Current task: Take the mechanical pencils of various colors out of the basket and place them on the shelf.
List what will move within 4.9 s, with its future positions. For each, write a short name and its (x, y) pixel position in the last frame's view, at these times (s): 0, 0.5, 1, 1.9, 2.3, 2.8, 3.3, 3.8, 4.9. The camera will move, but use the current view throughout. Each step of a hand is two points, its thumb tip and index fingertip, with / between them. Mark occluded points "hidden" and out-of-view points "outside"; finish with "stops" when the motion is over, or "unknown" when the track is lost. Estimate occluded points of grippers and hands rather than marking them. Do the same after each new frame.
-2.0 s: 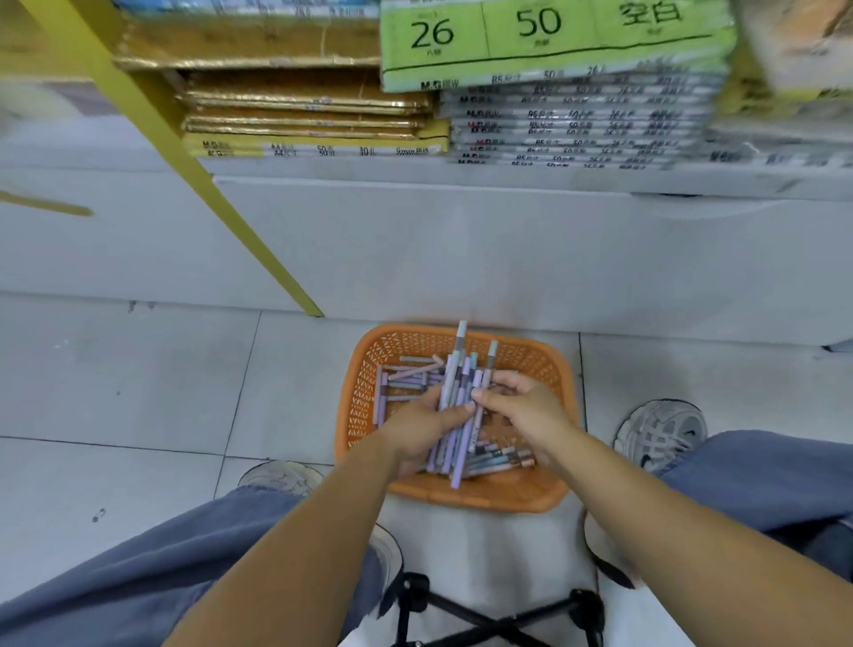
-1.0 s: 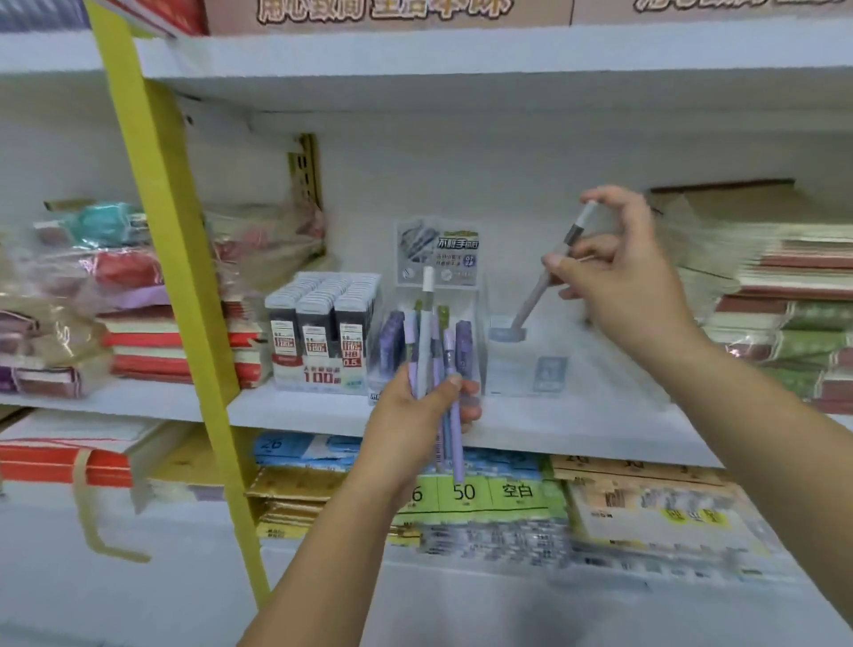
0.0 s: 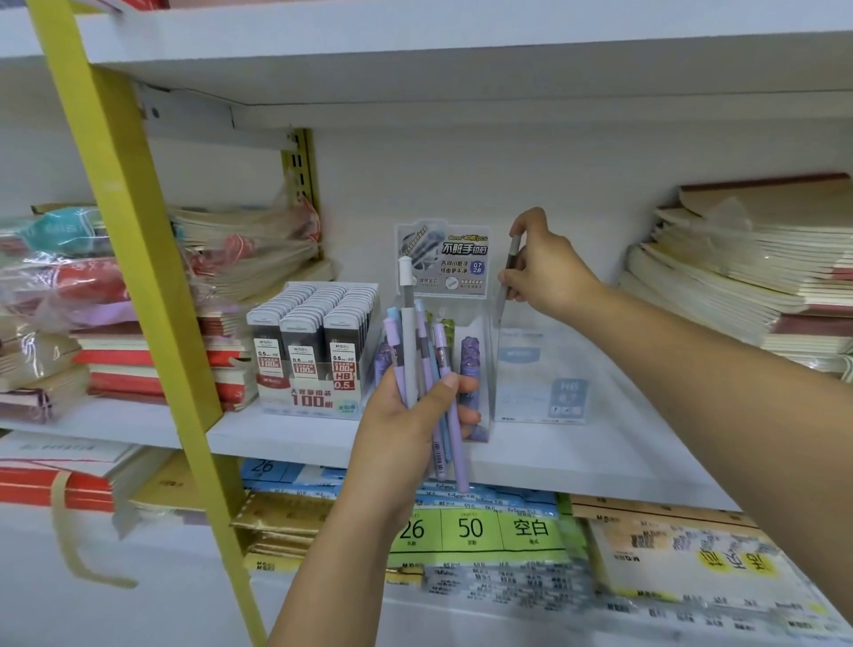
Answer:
bunch of purple, blue and grey pencils: (424, 378) (417, 377) (417, 377) (417, 378) (408, 379) (405, 389) (454, 372) (437, 325) (438, 347)
grey mechanical pencil: (507, 283) (509, 283) (503, 287) (506, 303) stops
purple mechanical pencil: (452, 410) (447, 409) (447, 409) (446, 408) (441, 406) (435, 415) (489, 404) (538, 270) (521, 305)
blue mechanical pencil: hidden hidden hidden hidden hidden hidden (481, 360) (454, 327) (459, 347)
white-capped grey mechanical pencil: (409, 336) (404, 335) (403, 336) (404, 336) (394, 336) (393, 341) (446, 318) (436, 283) (435, 303)
purple mechanical pencil: hidden hidden hidden hidden hidden hidden (428, 368) (421, 318) (418, 344)
left hand: (448, 375)/(450, 366) (444, 376)/(446, 367) (444, 375)/(446, 365) (443, 376)/(446, 365) (439, 375)/(440, 361) (440, 388)/(438, 375) (503, 381)/(502, 353) (467, 321)/(473, 324) (471, 345)/(479, 340)
right hand: (506, 269)/(515, 238) (519, 269)/(513, 237) (516, 268)/(502, 240) (521, 275)/(501, 262) (531, 317)/(540, 276) (550, 392)/(550, 383) (494, 347)/(483, 325) (543, 240)/(540, 227) (519, 258)/(512, 265)

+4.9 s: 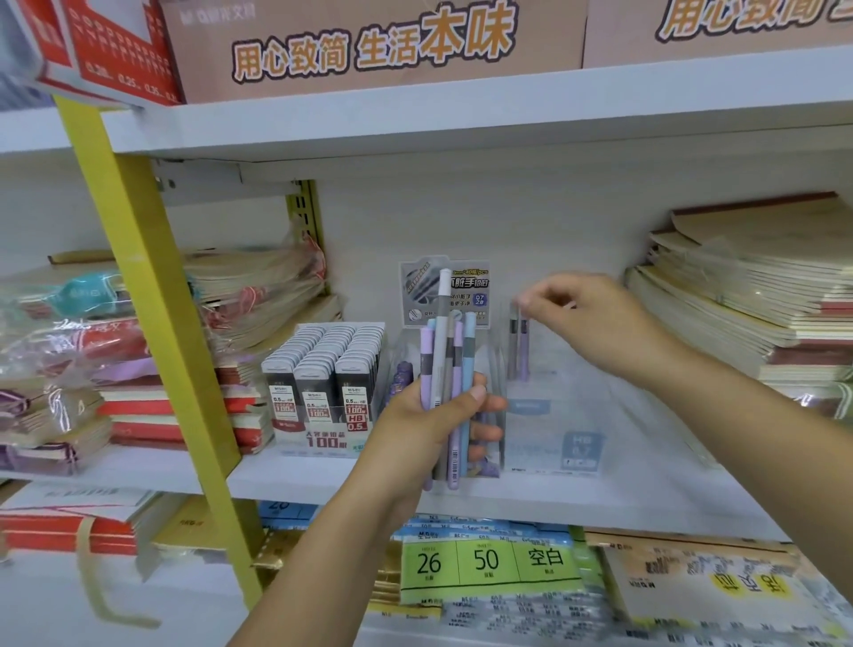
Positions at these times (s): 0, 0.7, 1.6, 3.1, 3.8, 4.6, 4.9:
blue mechanical pencil: (467, 387) (558, 292) (537, 336) (530, 346) stops
white-capped grey mechanical pencil: (441, 347) (455, 347) (452, 346) (554, 328) (545, 330) (541, 350) (541, 350)
purple mechanical pencil: (456, 400) (464, 402) (464, 399) (453, 399) (444, 399) (449, 404) (472, 407)
purple mechanical pencil: (426, 387) (440, 383) (437, 380) (428, 391) (425, 388) (428, 389) (445, 385)
left hand: (478, 387)/(486, 380) (485, 384)/(491, 389) (487, 387)/(492, 390) (476, 384)/(471, 418) (470, 385)/(468, 410) (475, 385)/(478, 399) (497, 384)/(501, 388)
right hand: (519, 298)/(513, 304) (565, 250)/(561, 242) (528, 308)/(541, 292) (554, 305)/(562, 276) (538, 307)/(559, 279) (554, 297)/(551, 279) (481, 344)/(476, 328)

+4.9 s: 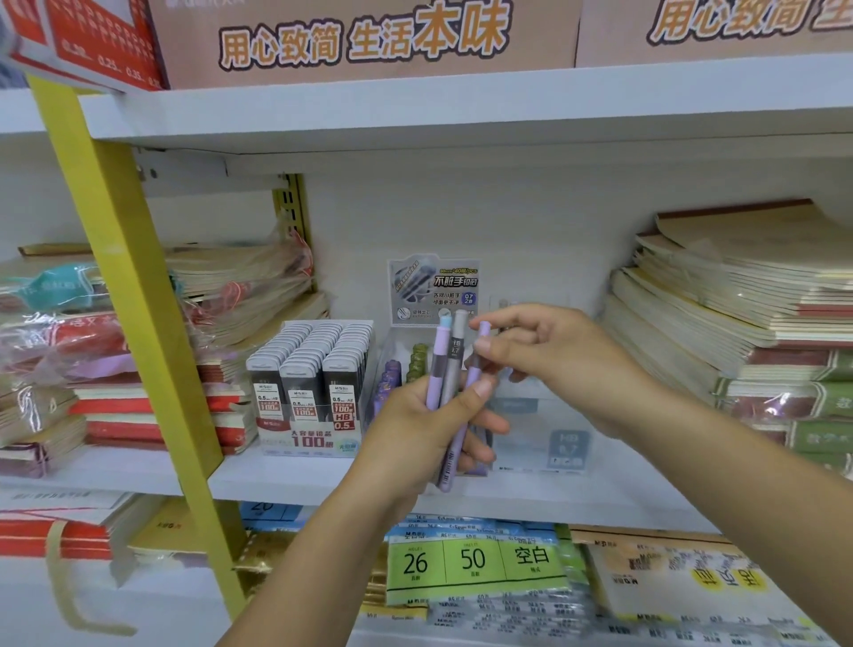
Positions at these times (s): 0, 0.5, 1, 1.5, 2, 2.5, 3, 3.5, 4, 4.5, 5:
bunch of purple, blue and grey pencils: (440, 390) (425, 388) (418, 389) (422, 386) (435, 386) (427, 392) (420, 394) (419, 392) (426, 398) (431, 403) (420, 400)
purple mechanical pencil: (465, 404) (536, 291) (510, 336) (506, 349) stops
grey mechanical pencil: hidden (442, 368) (445, 376) (446, 376) (488, 361) (541, 333) (504, 330) (501, 342) stops
grey mechanical pencil: hidden hidden hidden hidden (447, 362) (438, 372) (434, 374) (434, 372) (443, 378) (508, 321) (512, 331)
blue mechanical pencil: hidden hidden hidden hidden hidden (428, 368) (418, 374) (418, 372) (428, 379) (441, 383) (428, 380)
purple mechanical pencil: (435, 384) (416, 378) (407, 380) (412, 381) (430, 383) (419, 384) (408, 387) (407, 388) (416, 391) (430, 392) (419, 387)
left hand: (487, 383)/(491, 387) (456, 365)/(444, 409) (448, 368)/(444, 404) (448, 364)/(456, 404) (460, 366)/(481, 374) (447, 369)/(465, 386) (435, 371)/(461, 375) (435, 373)/(459, 374) (449, 376)/(472, 374) (463, 375)/(486, 376) (439, 387)/(461, 388)
right hand: (472, 343)/(466, 327) (556, 260)/(555, 249) (514, 306)/(526, 289) (525, 298)/(521, 299) (517, 301)/(519, 280) (544, 304)/(536, 286) (508, 300)/(511, 280) (503, 310)/(509, 293) (511, 306)/(504, 310) (534, 275)/(539, 269) (519, 306)/(526, 288)

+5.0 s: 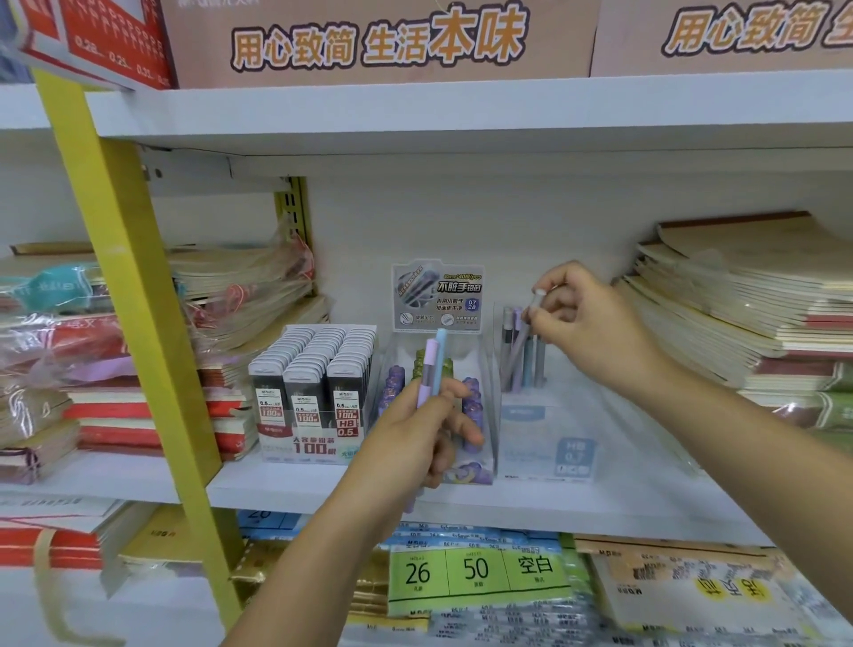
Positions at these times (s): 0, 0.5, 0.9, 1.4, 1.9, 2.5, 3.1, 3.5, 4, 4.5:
bunch of purple, blue and grey pencils: (426, 407) (430, 402) (441, 393) hidden hidden hidden hidden hidden hidden hidden
grey mechanical pencil: (521, 337) (512, 349) stops
blue mechanical pencil: (435, 387) (440, 382) (448, 376) (522, 333) (519, 352) (561, 315) (539, 338) (532, 351) (535, 349) (538, 345)
purple mechanical pencil: (425, 394) (426, 395) (436, 391) (449, 387) (402, 368) (445, 363) (456, 372) (464, 374) (503, 359) (560, 330)
left hand: (445, 393)/(467, 395) (452, 386)/(477, 383) (462, 380)/(489, 376) (475, 379)/(490, 396) (443, 362)/(462, 381) (450, 366)/(456, 390) (455, 380)/(469, 379) (461, 385)/(480, 384) (495, 377)/(525, 375) (505, 433)/(507, 387)
right hand: (525, 313)/(533, 294) (512, 323)/(520, 306) (519, 307)/(515, 308) (543, 296)/(534, 284) (539, 354)/(542, 346) (555, 292)/(550, 230) (536, 330)/(534, 293) (541, 335)/(528, 310) (515, 345)/(502, 310) (574, 294)/(596, 275)

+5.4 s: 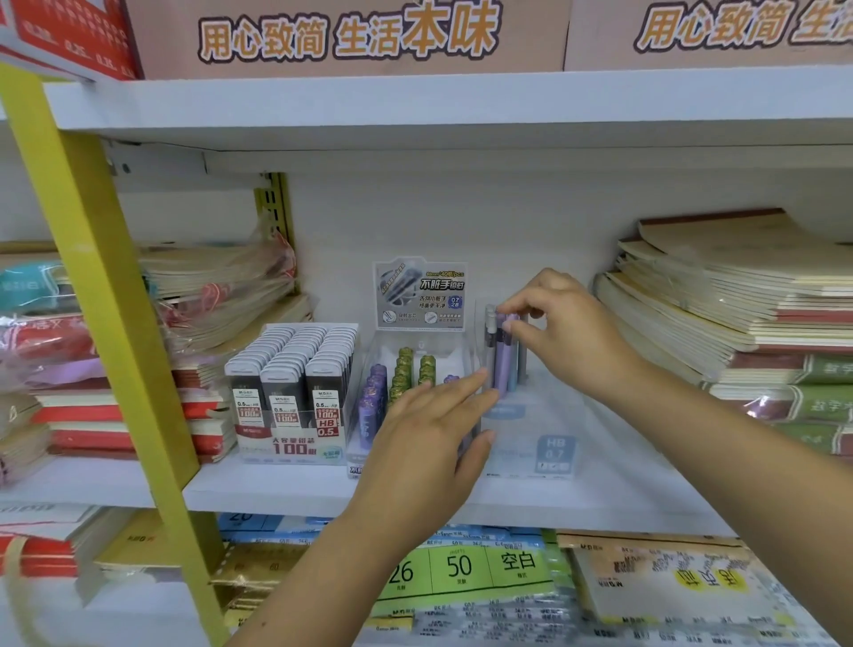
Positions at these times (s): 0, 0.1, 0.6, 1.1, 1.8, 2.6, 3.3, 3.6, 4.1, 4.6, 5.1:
bunch of pink, blue and grey pencils: hidden hidden hidden hidden outside outside (463, 533) (453, 444) (439, 394) stops
pale pink mechanical pencil: hidden hidden hidden hidden hidden outside (566, 514) (556, 395) (546, 324) (535, 338) (536, 344)
left hand: (488, 434)/(492, 391) (489, 434)/(494, 390) outside outside outside outside (490, 495)/(506, 476) (475, 411)/(486, 395) (453, 362)/(462, 346) (453, 364)/(465, 351) (456, 371)/(472, 359)
right hand: (507, 320)/(499, 314) (508, 325)/(497, 315) outside/(477, 634) outside outside outside (538, 514)/(596, 413) (537, 396)/(590, 298) (545, 313)/(538, 277) (529, 318)/(528, 296) (541, 309)/(538, 303)

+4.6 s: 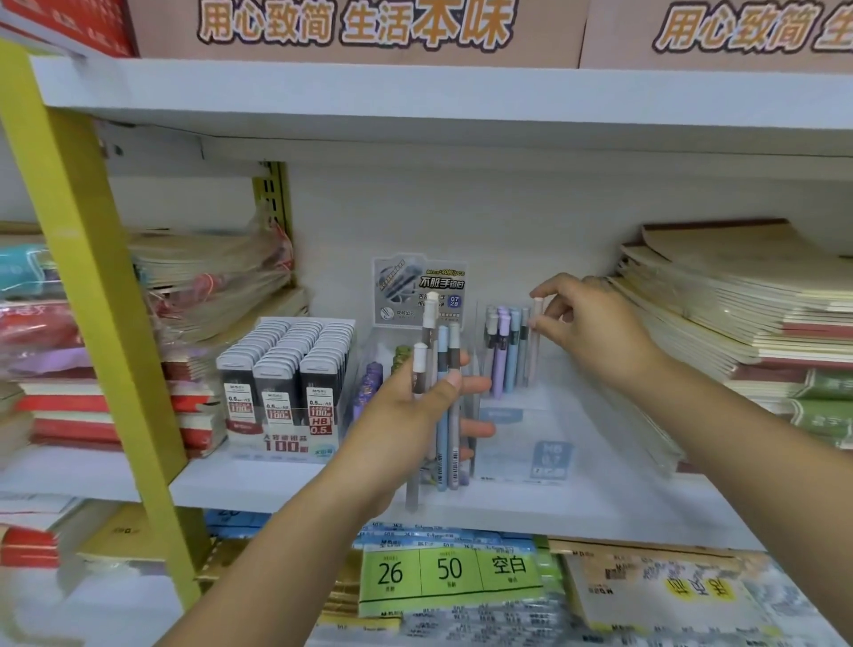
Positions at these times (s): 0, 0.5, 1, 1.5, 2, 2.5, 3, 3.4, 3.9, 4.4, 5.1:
bunch of pink, blue and grey pencils: (436, 398) (437, 401) (446, 413) (425, 418) (425, 427) (424, 429) (419, 427) (421, 431) (421, 431) (414, 432) (445, 433)
pale pink mechanical pencil: (534, 341) (535, 347) (534, 352) (533, 360) (533, 360) hidden hidden hidden hidden hidden hidden
grey mechanical pencil: (454, 400) (456, 405) (491, 397) (556, 295) (509, 349) (500, 345) (492, 347) (491, 346) (489, 348) (487, 355) hidden
left hand: (451, 365)/(464, 353) (454, 373)/(471, 361) (480, 386)/(498, 380) (456, 387)/(474, 382) (454, 398)/(471, 384) (454, 399)/(472, 389) (451, 401)/(466, 389) (451, 403)/(467, 390) (451, 402)/(467, 389) (446, 402)/(462, 392) (483, 407)/(504, 398)
right hand: (530, 321)/(529, 298) (541, 312)/(538, 305) (501, 325)/(491, 307) (585, 256)/(597, 230) (509, 322)/(514, 301) (490, 317)/(509, 290) (483, 320)/(500, 290) (487, 331)/(494, 290) (482, 330)/(490, 294) (483, 336)/(489, 301) (479, 330)/(471, 324)

